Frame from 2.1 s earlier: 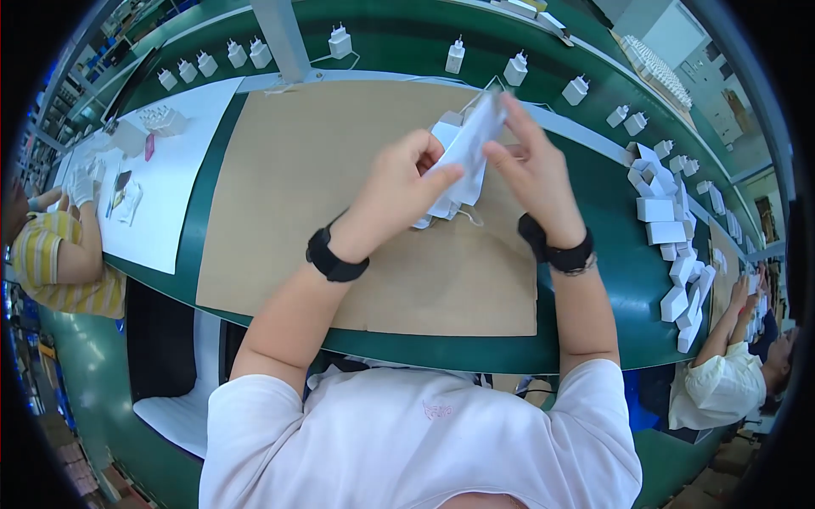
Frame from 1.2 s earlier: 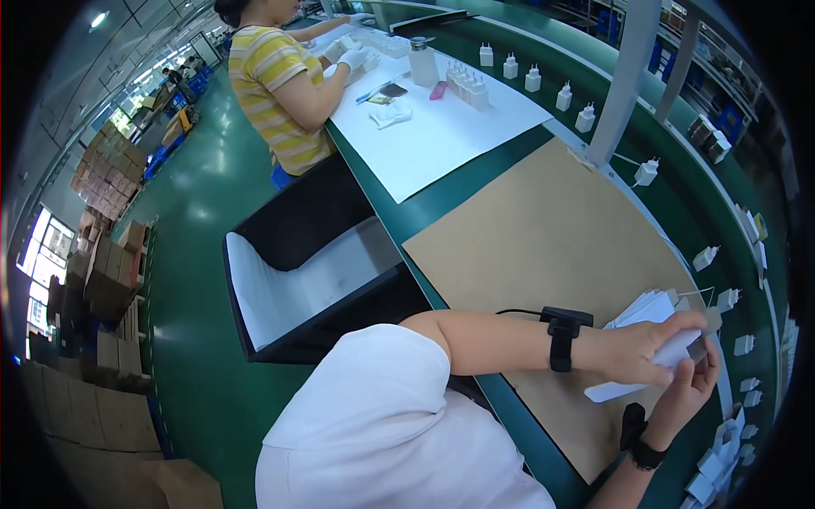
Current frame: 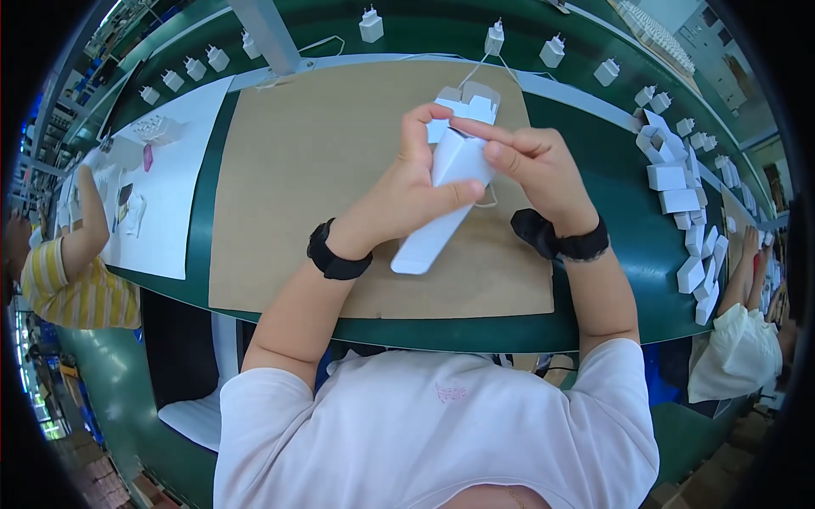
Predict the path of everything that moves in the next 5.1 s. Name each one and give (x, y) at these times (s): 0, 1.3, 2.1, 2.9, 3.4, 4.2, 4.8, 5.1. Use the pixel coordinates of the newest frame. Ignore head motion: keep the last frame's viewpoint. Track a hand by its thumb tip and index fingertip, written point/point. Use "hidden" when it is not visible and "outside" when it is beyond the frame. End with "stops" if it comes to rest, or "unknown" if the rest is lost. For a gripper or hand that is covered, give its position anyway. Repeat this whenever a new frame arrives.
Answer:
white cardboard box: (446, 193) (658, 228) stops
white cardboard box: (466, 112) (456, 135) (454, 164) (454, 179) (450, 174) (667, 171) stops
white cardboard box: hidden hidden hidden (402, 132) (402, 132) (453, 134) (489, 163) (468, 184)
left hand: (481, 188)/(446, 113) (447, 138)/(428, 121) (475, 151)/(444, 91) (478, 167)/(440, 107) (482, 168)/(442, 106) (461, 122)/(441, 107) (463, 152)/(438, 95) (453, 159)/(449, 122)
right hand: (491, 152)/(465, 127) (478, 126)/(484, 95) (482, 136)/(482, 104) (498, 129)/(479, 107) (492, 149)/(471, 122) (512, 120)/(516, 80) (475, 133)/(478, 125) (481, 128)/(462, 138)

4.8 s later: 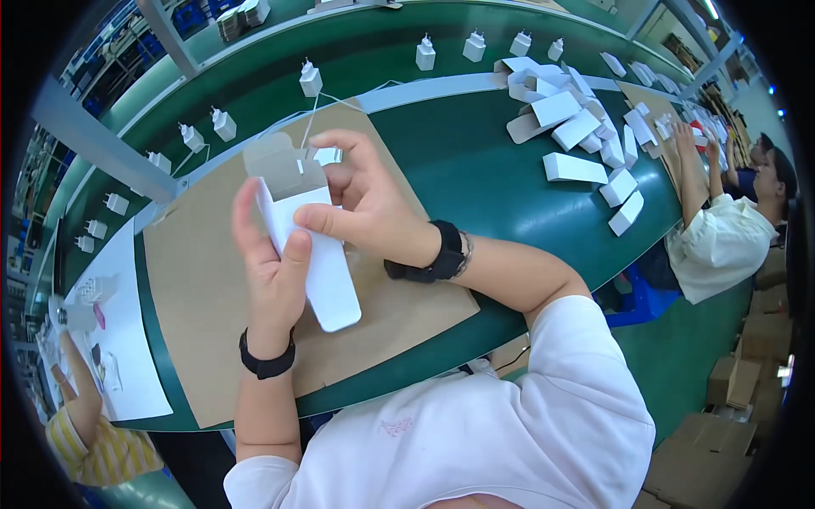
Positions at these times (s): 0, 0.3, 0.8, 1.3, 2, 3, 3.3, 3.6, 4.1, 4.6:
white cardboard box: (309, 244) (297, 276) (255, 292) (243, 293) (404, 81) stops
white cardboard box: hidden hidden (257, 205) (257, 205) (288, 206) (269, 277) (254, 286) (248, 286) (350, 87) (312, 72)
white cardboard box: hidden hidden hidden hidden hidden hidden (267, 191) (267, 191) (267, 191) (273, 210)
left hand: (305, 230)/(271, 182) (305, 236)/(291, 202) (324, 252)/(280, 207) (325, 272)/(266, 201) (296, 222)/(277, 221) (296, 225)/(275, 202) (308, 248)/(266, 197) (313, 252)/(264, 197) (284, 217)/(243, 200) (294, 233)/(280, 236)
right hand: (305, 209)/(308, 197) (313, 197)/(305, 212) (302, 215)/(290, 177) (311, 224)/(289, 208) (325, 173)/(314, 122) (298, 217)/(291, 214) (306, 203)/(287, 199) (315, 207)/(291, 196) (387, 88)/(380, 60) (304, 178)/(296, 140)

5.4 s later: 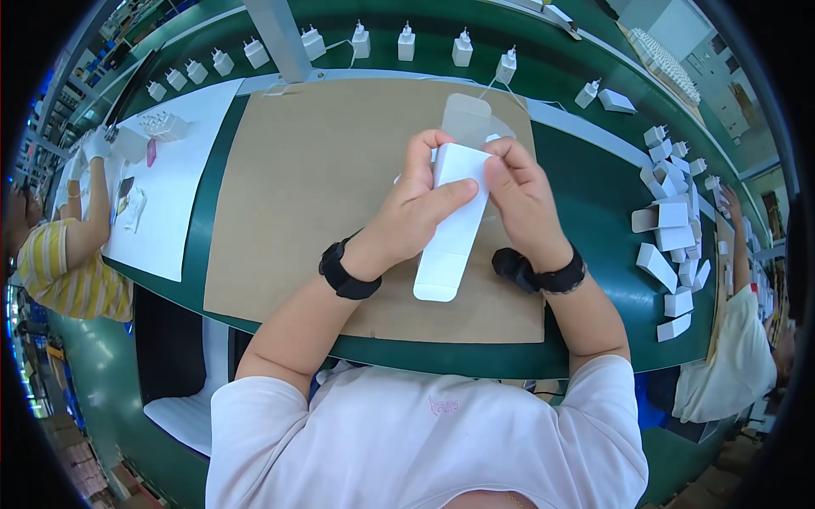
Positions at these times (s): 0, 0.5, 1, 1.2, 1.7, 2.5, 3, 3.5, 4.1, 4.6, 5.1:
white cardboard box: (455, 210) (448, 201) (488, 158) (588, 77) (605, 81) stops
white cardboard box: hidden hidden (445, 147) (459, 159) (469, 155) (463, 195) (451, 196) (441, 191) (533, 127) (606, 97) (606, 97)
white cardboard box: hidden hidden hidden hidden (410, 131) (410, 131) (410, 131) (410, 131) (410, 131) (436, 115) (479, 126)
left hand: (471, 181)/(452, 140) (476, 204)/(445, 135) (463, 173)/(428, 117) (447, 173)/(423, 145) (463, 190)/(444, 185) (495, 206)/(460, 129) (468, 169)/(449, 139) (476, 198)/(441, 133) (448, 154)/(404, 111) (432, 144)/(426, 135) (488, 184)/(468, 131)
right hand: (490, 163)/(481, 153) (494, 160)/(479, 142) (530, 133)/(529, 108) (593, 89)/(604, 75) (491, 142)/(500, 109) (497, 191)/(500, 181) (489, 153)/(466, 154) (486, 150)/(467, 131) (563, 126)/(563, 93) (558, 120)/(558, 100) (498, 132)/(540, 75)

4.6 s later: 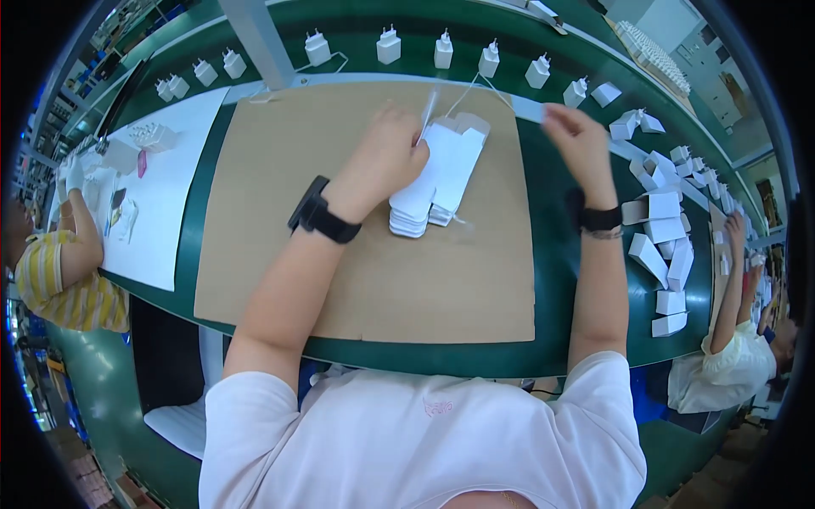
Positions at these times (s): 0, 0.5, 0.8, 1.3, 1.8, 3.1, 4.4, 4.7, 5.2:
white cardboard box: (423, 127) (464, 143) (431, 150) (432, 136) (412, 152) (400, 145) (591, 96) (582, 76) (582, 76)
white cardboard box: (448, 165) hidden hidden hidden hidden hidden (436, 163) (429, 148) (428, 119)
left hand: (421, 151)/(416, 142) (479, 194)/(457, 142) (456, 172)/(441, 134) (482, 193)/(445, 102) (464, 163)/(442, 130) (473, 185)/(441, 119) (431, 167)/(405, 151) (420, 158)/(398, 145) (428, 135)/(420, 129)
right hand: (551, 122)/(551, 100) (488, 140)/(531, 79) (464, 147)/(475, 104) (471, 173)/(481, 130) (484, 139)/(470, 138) (500, 129)/(462, 121) (603, 107)/(615, 91) (568, 121)/(572, 108) (546, 113)/(550, 83)

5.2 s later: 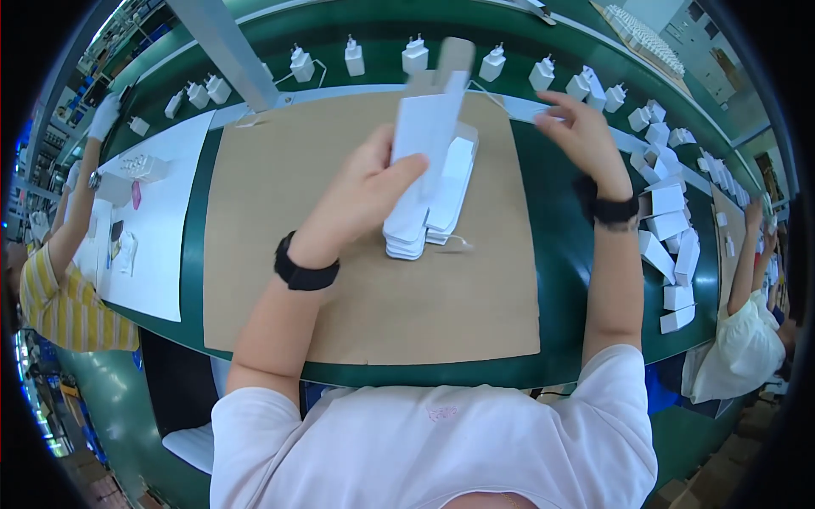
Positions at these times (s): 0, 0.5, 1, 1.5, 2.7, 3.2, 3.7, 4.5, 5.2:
white cardboard box: (424, 140) (422, 177) (424, 170) (415, 179) (426, 167) (522, 64) stops
white cardboard box: (442, 191) hidden hidden hidden hidden (424, 178) (421, 161) (430, 177) (420, 167)
left hand: (425, 157)/(417, 149) (436, 179)/(450, 158) (439, 177)/(431, 142) (459, 177)/(421, 107) (441, 157)/(395, 117) (421, 173)/(400, 161) (423, 168)/(401, 154) (459, 151)/(436, 113) (463, 165)/(422, 110)
right hand: (547, 119)/(550, 86) (436, 169)/(444, 113) (433, 168)/(444, 125) (460, 130)/(452, 118) (484, 130)/(474, 100) (513, 119)/(510, 98) (479, 140)/(473, 115) (467, 132)/(460, 123) (474, 143)/(457, 121)

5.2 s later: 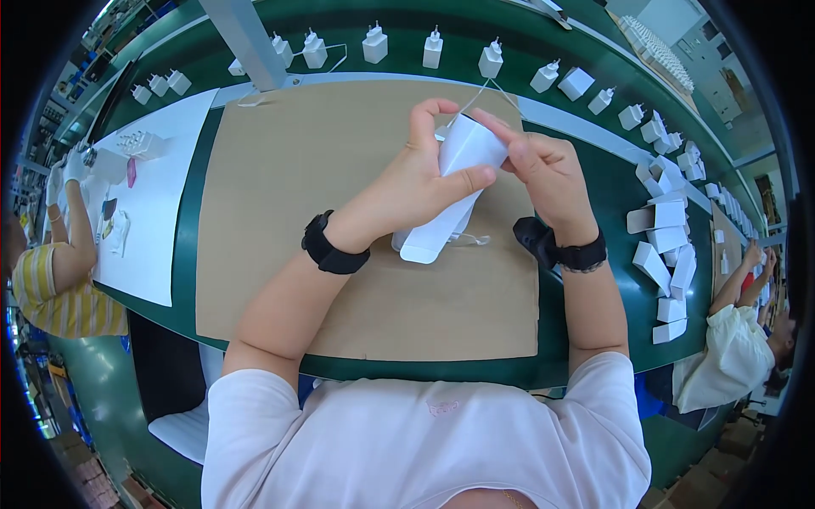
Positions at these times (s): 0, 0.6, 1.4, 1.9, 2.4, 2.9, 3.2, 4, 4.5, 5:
white cardboard box: (458, 178) (518, 70) stops
white cardboard box: hidden (442, 176) (438, 162) (442, 164) (439, 176) (438, 176) (430, 172) (533, 73) stops
white cardboard box: hidden hidden hidden hidden hidden hidden hidden (450, 152) (463, 143) (449, 181)
left hand: (494, 175)/(450, 108) (437, 176)/(416, 163) (450, 157)/(437, 146) (477, 159)/(452, 87) (480, 159)/(438, 109) (478, 193)/(442, 106) (477, 182)/(435, 103) (453, 160)/(435, 152) (475, 174)/(447, 109) (471, 154)/(449, 110)
right hand: (505, 152)/(488, 125) (545, 110)/(553, 90) (474, 147)/(475, 119) (475, 134)/(484, 116) (484, 139)/(484, 105) (491, 141)/(473, 126) (486, 146)/(469, 125) (484, 125)/(488, 94) (475, 150)/(486, 140) (486, 125)/(469, 113)

